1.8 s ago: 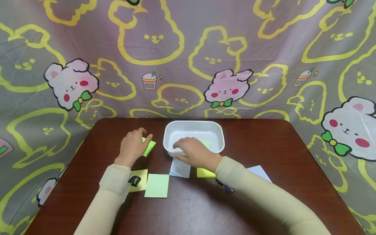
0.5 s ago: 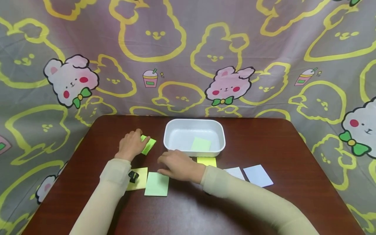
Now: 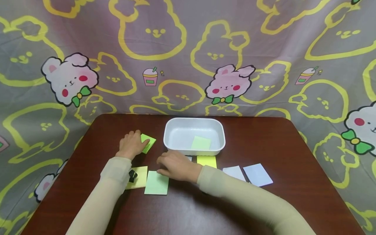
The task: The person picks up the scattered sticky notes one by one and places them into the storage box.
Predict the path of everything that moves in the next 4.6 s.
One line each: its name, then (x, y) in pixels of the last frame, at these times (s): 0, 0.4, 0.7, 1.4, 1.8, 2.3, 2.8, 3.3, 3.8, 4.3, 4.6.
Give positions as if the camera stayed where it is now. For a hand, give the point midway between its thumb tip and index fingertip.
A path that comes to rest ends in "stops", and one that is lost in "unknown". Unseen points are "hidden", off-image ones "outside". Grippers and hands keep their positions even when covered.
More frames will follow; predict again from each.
bright lime green sticky note pad: (147, 143) (147, 143) (147, 142) (146, 143) (146, 144) (144, 143) (143, 142) (144, 140) (143, 138) (143, 134) (144, 132)
left hand: (143, 138) (144, 141) (144, 142) (145, 148) (140, 145) (135, 141) (136, 140) (136, 137) (136, 131) (136, 128) (136, 125)
right hand: (158, 170) (158, 170) (158, 170) (158, 170) (158, 169) (158, 168) (160, 166) (160, 164) (160, 162) (162, 159) (162, 158)

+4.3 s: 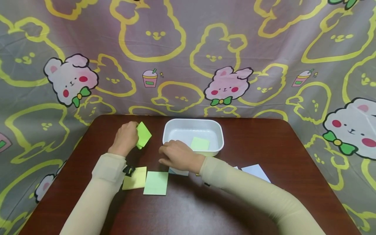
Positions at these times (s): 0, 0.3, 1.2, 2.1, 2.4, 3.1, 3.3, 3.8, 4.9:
bright lime green sticky note pad: (142, 134) (143, 132) (146, 128) (150, 125) (154, 125) (160, 125) (162, 125) (166, 126) (175, 128)
left hand: (136, 129) (136, 125) (139, 120) (143, 119) (147, 118) (154, 118) (156, 118) (160, 119) (168, 122)
right hand: (161, 159) (161, 159) (166, 154) (172, 150) (174, 148) (180, 147) (182, 146) (186, 145) (192, 143)

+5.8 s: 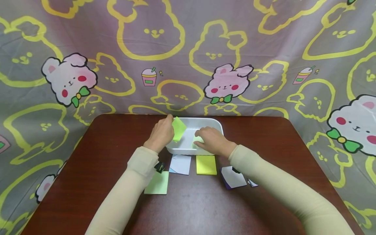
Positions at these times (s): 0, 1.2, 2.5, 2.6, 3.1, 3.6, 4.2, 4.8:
bright lime green sticky note pad: (177, 129) (180, 133) (183, 138) (183, 138) (185, 139) stops
left hand: (171, 123) (174, 128) (177, 133) (177, 133) (180, 134) (182, 135) (184, 135) (185, 132)

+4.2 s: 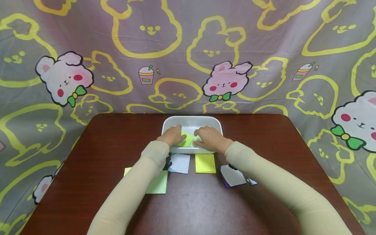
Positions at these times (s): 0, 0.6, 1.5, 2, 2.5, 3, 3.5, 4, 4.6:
left hand: (183, 134) (184, 131) (186, 127) (188, 127) (188, 129) (187, 132) (187, 134) (190, 136) (193, 140)
right hand: (194, 139) (193, 139) (195, 137) (197, 138) (199, 140) (201, 142) (205, 144) (209, 146) (214, 149)

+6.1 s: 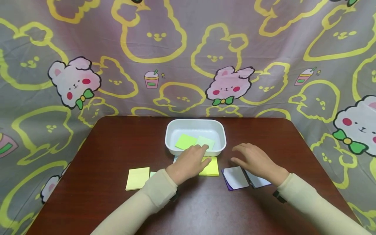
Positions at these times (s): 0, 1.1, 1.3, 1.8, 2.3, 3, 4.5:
left hand: (209, 154) (220, 162) (221, 165) (223, 170) (224, 173) (225, 171) (227, 170)
right hand: (233, 156) (245, 161) (246, 163) (250, 168) (252, 174) (254, 174) (256, 161)

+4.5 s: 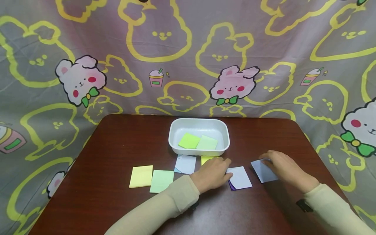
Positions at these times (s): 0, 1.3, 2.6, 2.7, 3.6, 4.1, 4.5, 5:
pale lavender-blue sticky note pad: (266, 170) (264, 164) (261, 160) (260, 160) (256, 153) (249, 149) (244, 146) (241, 143)
left hand: (231, 170) (232, 165) (231, 158) (230, 157) (225, 155) (223, 152) (220, 149) (216, 147)
right hand: (261, 162) (259, 156) (257, 153) (257, 153) (252, 146) (246, 143) (241, 140) (238, 137)

